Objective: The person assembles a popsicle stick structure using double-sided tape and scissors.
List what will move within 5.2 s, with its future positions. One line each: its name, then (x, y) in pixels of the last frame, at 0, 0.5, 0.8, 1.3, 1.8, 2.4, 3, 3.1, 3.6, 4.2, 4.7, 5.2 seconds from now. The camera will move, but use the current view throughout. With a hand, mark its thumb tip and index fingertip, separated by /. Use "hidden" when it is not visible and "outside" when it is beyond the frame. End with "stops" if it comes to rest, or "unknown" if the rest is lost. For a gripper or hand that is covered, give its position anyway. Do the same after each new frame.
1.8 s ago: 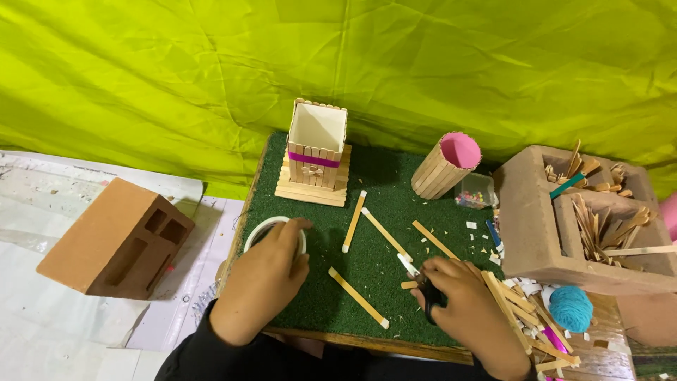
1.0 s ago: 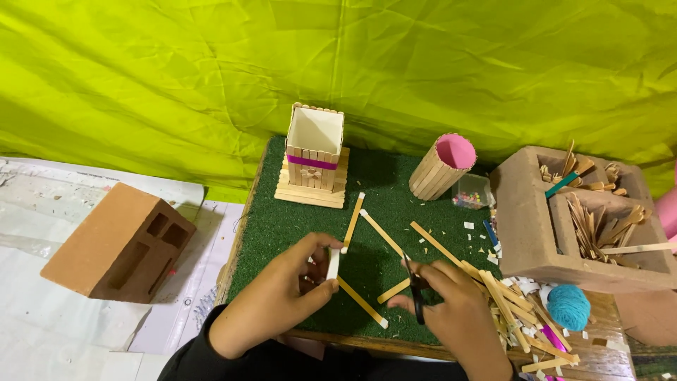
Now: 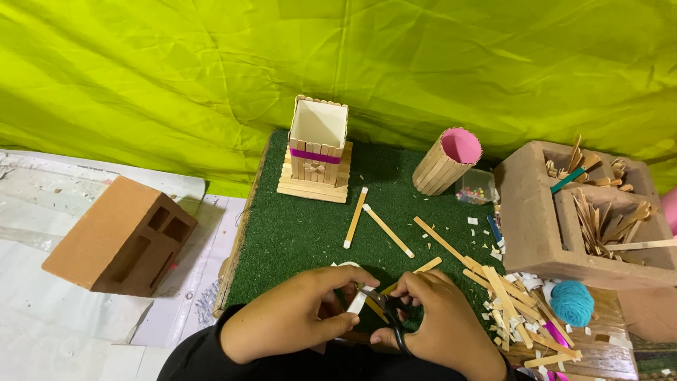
white double-sided tape roll: (344, 315) (344, 316) (346, 315) (345, 330) (349, 335) (322, 315) (324, 312) (324, 311) (324, 311) (317, 296) (336, 308) (337, 316)
black and green scissors: (387, 310) (387, 311) (392, 311) (469, 293) (445, 292) (409, 276) (396, 282) (394, 285) (412, 276) (422, 285) (384, 309) (382, 317)
left hand: (348, 324)/(373, 289) (348, 323)/(373, 289) (345, 326)/(376, 292) (342, 345)/(382, 279) (346, 351)/(388, 270) (354, 336)/(376, 293) (358, 335)/(372, 290) (362, 332)/(373, 288) (356, 334)/(375, 292) (325, 311)/(335, 283) (338, 318)/(349, 290) (340, 325)/(354, 298)
right hand: (372, 347)/(399, 305) (372, 351)/(397, 307) (381, 341)/(403, 313) (429, 290)/(449, 283) (406, 302)/(427, 298) (393, 294)/(398, 285) (393, 303)/(399, 288) (398, 308)/(399, 291) (395, 286)/(411, 280) (391, 296)/(408, 254) (369, 349)/(390, 305) (366, 357)/(388, 318)

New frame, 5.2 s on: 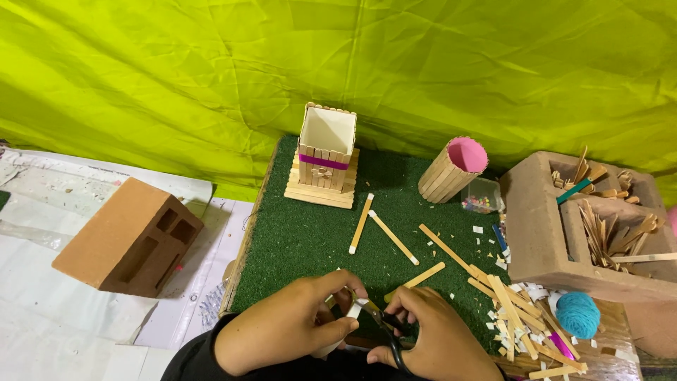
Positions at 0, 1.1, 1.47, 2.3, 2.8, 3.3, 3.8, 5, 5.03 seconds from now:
white double-sided tape roll: (342, 321) (345, 321) (347, 323) (352, 329) (368, 346) (354, 329) (326, 318) stops
black and green scissors: (386, 323) (388, 325) (394, 330) (434, 299) (447, 299) (479, 279) (469, 264) stops
left hand: (345, 329)/(360, 303) (351, 329)/(365, 304) (350, 334)/(369, 310) (344, 343)/(382, 281) (358, 359)/(405, 306) (351, 349)/(390, 284) (364, 332)/(383, 299) (366, 330)/(386, 296) (365, 330)/(389, 294)
right hand: (370, 363)/(392, 324) (373, 367)/(392, 323) (375, 371)/(396, 310) (398, 314)/(403, 285) (411, 310)/(415, 302) (448, 286)/(447, 286) (448, 274)/(446, 274) (441, 265)/(458, 256) (442, 265)/(458, 257)

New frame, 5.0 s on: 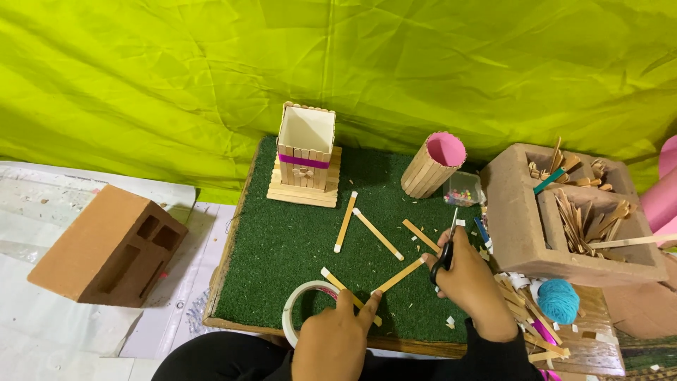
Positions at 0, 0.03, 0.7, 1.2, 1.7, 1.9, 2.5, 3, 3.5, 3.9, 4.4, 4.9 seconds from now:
white double-sided tape roll: (313, 313) (312, 313) (254, 260) (285, 270) stops
black and green scissors: (446, 250) (446, 250) (465, 264) (405, 296) (402, 298) (451, 269) (470, 276) stops
popsicle stick with taped ends: (346, 221) (346, 221) (346, 221) (346, 221) (346, 221) (346, 221) (359, 225) (393, 256) (374, 287) (379, 296) (378, 302) (379, 304)
left hand: (353, 326)/(372, 291) (352, 326)/(374, 289) (283, 267)/(294, 231) (410, 339)/(404, 268) (406, 344)/(398, 270) (378, 270)/(348, 231) (332, 251)/(332, 240) (367, 281)/(367, 268) (373, 302)/(384, 277) (377, 312)/(391, 281) (381, 314)/(392, 287) (382, 316)/(398, 285)
right hand: (425, 258)/(441, 248) (425, 258)/(440, 248) (443, 280)/(473, 250) (381, 312)/(410, 304) (393, 296)/(393, 270) (432, 263)/(441, 234) (410, 257)/(416, 234) (415, 251)/(427, 237) (392, 278)/(398, 257) (396, 289)/(398, 274) (395, 292)/(398, 274) (399, 292)/(402, 279)

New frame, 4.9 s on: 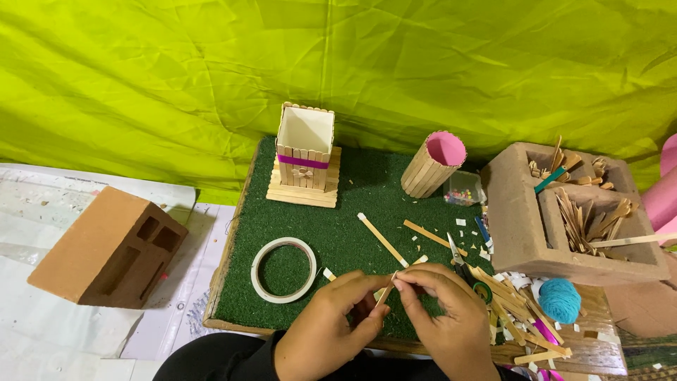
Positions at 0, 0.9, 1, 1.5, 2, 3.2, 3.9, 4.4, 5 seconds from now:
popsicle stick with taped ends: (379, 304) (387, 308) (387, 308) (386, 309) (387, 313) (388, 323) (388, 324) (351, 274) (345, 264)
left hand: (381, 315)/(398, 285) (389, 322)/(400, 294) (387, 322)/(400, 292) (388, 323)/(399, 294) (385, 328)/(398, 300) (387, 339)/(402, 316) (387, 335)/(401, 313) (359, 276)/(359, 259) (349, 264)/(339, 264)
right hand: (398, 292)/(401, 279) (406, 296)/(408, 286) (406, 297)/(407, 287) (405, 298)/(405, 286) (408, 300)/(410, 290) (408, 311)/(409, 302) (410, 303)/(409, 300) (470, 277)/(498, 300) (360, 319)/(363, 303)

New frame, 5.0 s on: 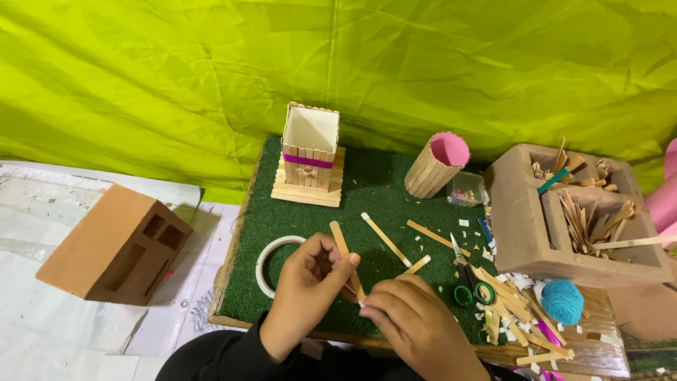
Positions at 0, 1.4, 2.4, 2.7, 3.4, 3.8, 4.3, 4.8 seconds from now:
popsicle stick with taped ends: (348, 264) (346, 278) (420, 251) (407, 243) (405, 249) (400, 249) stops
left hand: (353, 263)/(342, 263) (354, 275)/(337, 280) (384, 308)/(385, 302) (379, 301)/(381, 295) (379, 316)/(384, 303) (384, 318)/(381, 310) stops
right hand: (363, 318)/(366, 303) (375, 329)/(378, 317) (401, 297)/(417, 280) (387, 300)/(389, 286) (393, 313)/(393, 296) (395, 316)/(393, 297) (396, 319)/(397, 304) (397, 319)/(396, 302)

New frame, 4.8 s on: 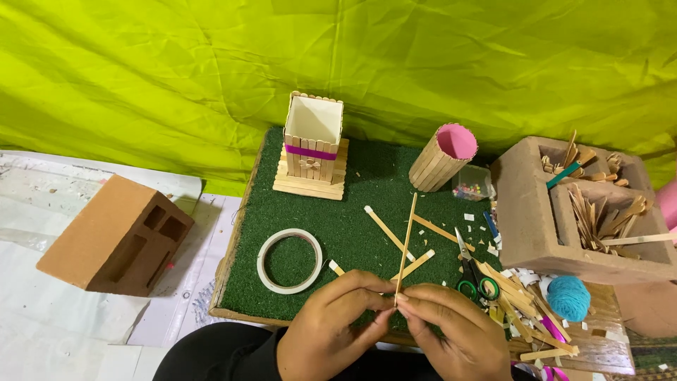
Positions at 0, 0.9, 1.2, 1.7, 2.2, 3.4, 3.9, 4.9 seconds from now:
popsicle stick with taped ends: (405, 249) (415, 250) (397, 246) (399, 250) (413, 259) (406, 256) (399, 229) (363, 241)
left hand: (390, 318)/(387, 310) (390, 315)/(384, 314) (392, 316)/(385, 308) (388, 315)/(381, 313) (398, 327)/(386, 327) (396, 324)/(383, 325) (363, 276)/(356, 279) (322, 274)/(330, 245)
right hand: (402, 316)/(401, 299) (398, 312)/(401, 297) (399, 311)/(399, 296) (401, 317)/(404, 304) (401, 325)/(408, 315) (398, 323)/(405, 312) (453, 276)/(446, 285) (365, 257)/(367, 256)

